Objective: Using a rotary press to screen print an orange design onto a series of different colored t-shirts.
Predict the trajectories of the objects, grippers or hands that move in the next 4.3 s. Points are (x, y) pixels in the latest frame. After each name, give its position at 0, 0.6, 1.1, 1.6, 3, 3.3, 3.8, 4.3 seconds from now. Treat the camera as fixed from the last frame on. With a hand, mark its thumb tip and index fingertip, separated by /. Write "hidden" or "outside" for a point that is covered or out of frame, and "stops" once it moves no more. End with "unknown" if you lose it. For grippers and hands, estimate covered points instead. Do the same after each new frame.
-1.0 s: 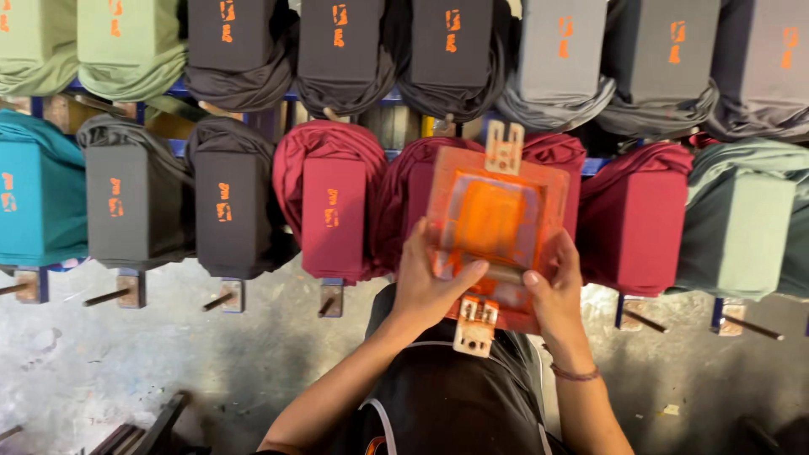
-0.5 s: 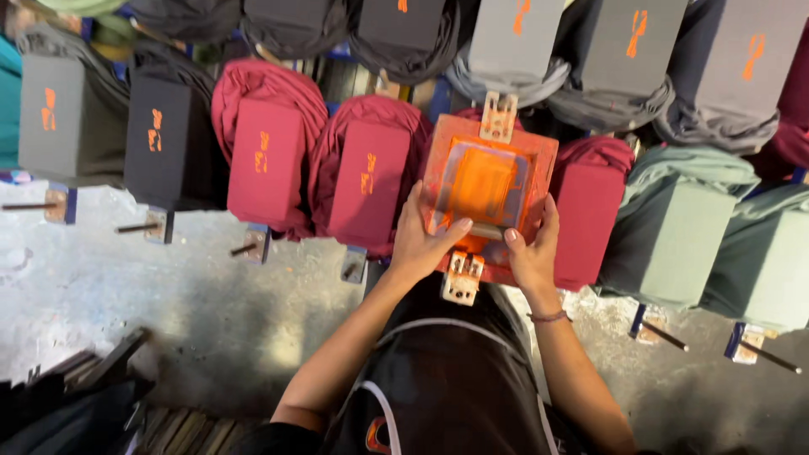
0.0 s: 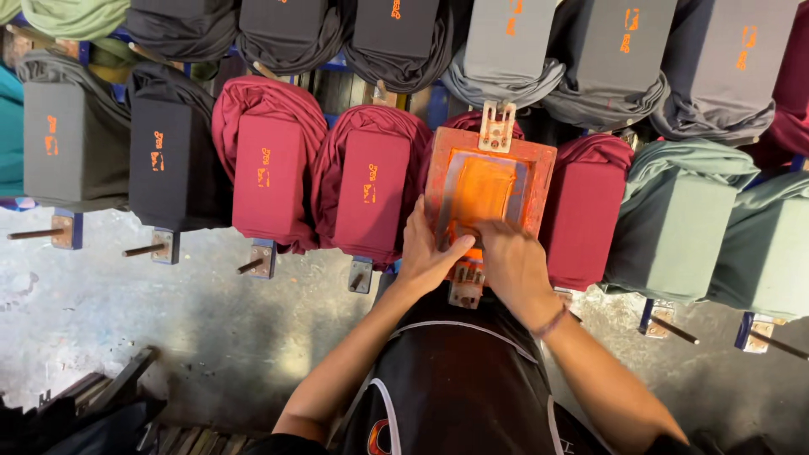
orange screen printing frame: (488, 209) (483, 209) (481, 207) (577, 243) (613, 231) (613, 228) (624, 230) (719, 239)
small wooden squeegee: (480, 233) (492, 185) (475, 238) (580, 260) (604, 197) (590, 251) (618, 272) (718, 259)
left hand: (472, 237)/(419, 192) (461, 240)/(419, 196) (468, 247)/(417, 194) (588, 254)/(513, 211) (604, 265)/(531, 214) (613, 269)/(533, 210) (622, 277)/(548, 212) (766, 266)/(658, 224)
right hand: (486, 248)/(477, 230) (505, 206)/(490, 191) (501, 262)/(559, 209) (612, 263)/(640, 245) (612, 217)/(604, 197) (599, 272)/(591, 252) (654, 279)/(683, 222) (742, 255)/(757, 224)

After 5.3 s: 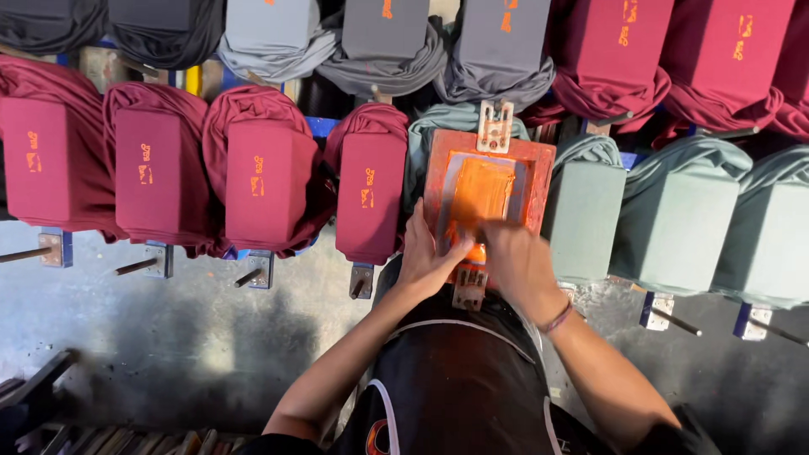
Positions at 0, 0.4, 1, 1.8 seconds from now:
orange screen printing frame: (485, 209) (485, 209) (487, 210) (607, 223)
small wooden squeegee: (479, 233) (484, 222) (484, 250) (612, 239)
left hand: (470, 240)/(417, 197) (464, 240)/(420, 200) (473, 252)/(419, 198) (629, 239)/(545, 206)
right hand: (494, 248)/(487, 234) (497, 243)/(491, 229) (494, 286)/(562, 205) (640, 233)/(660, 208)

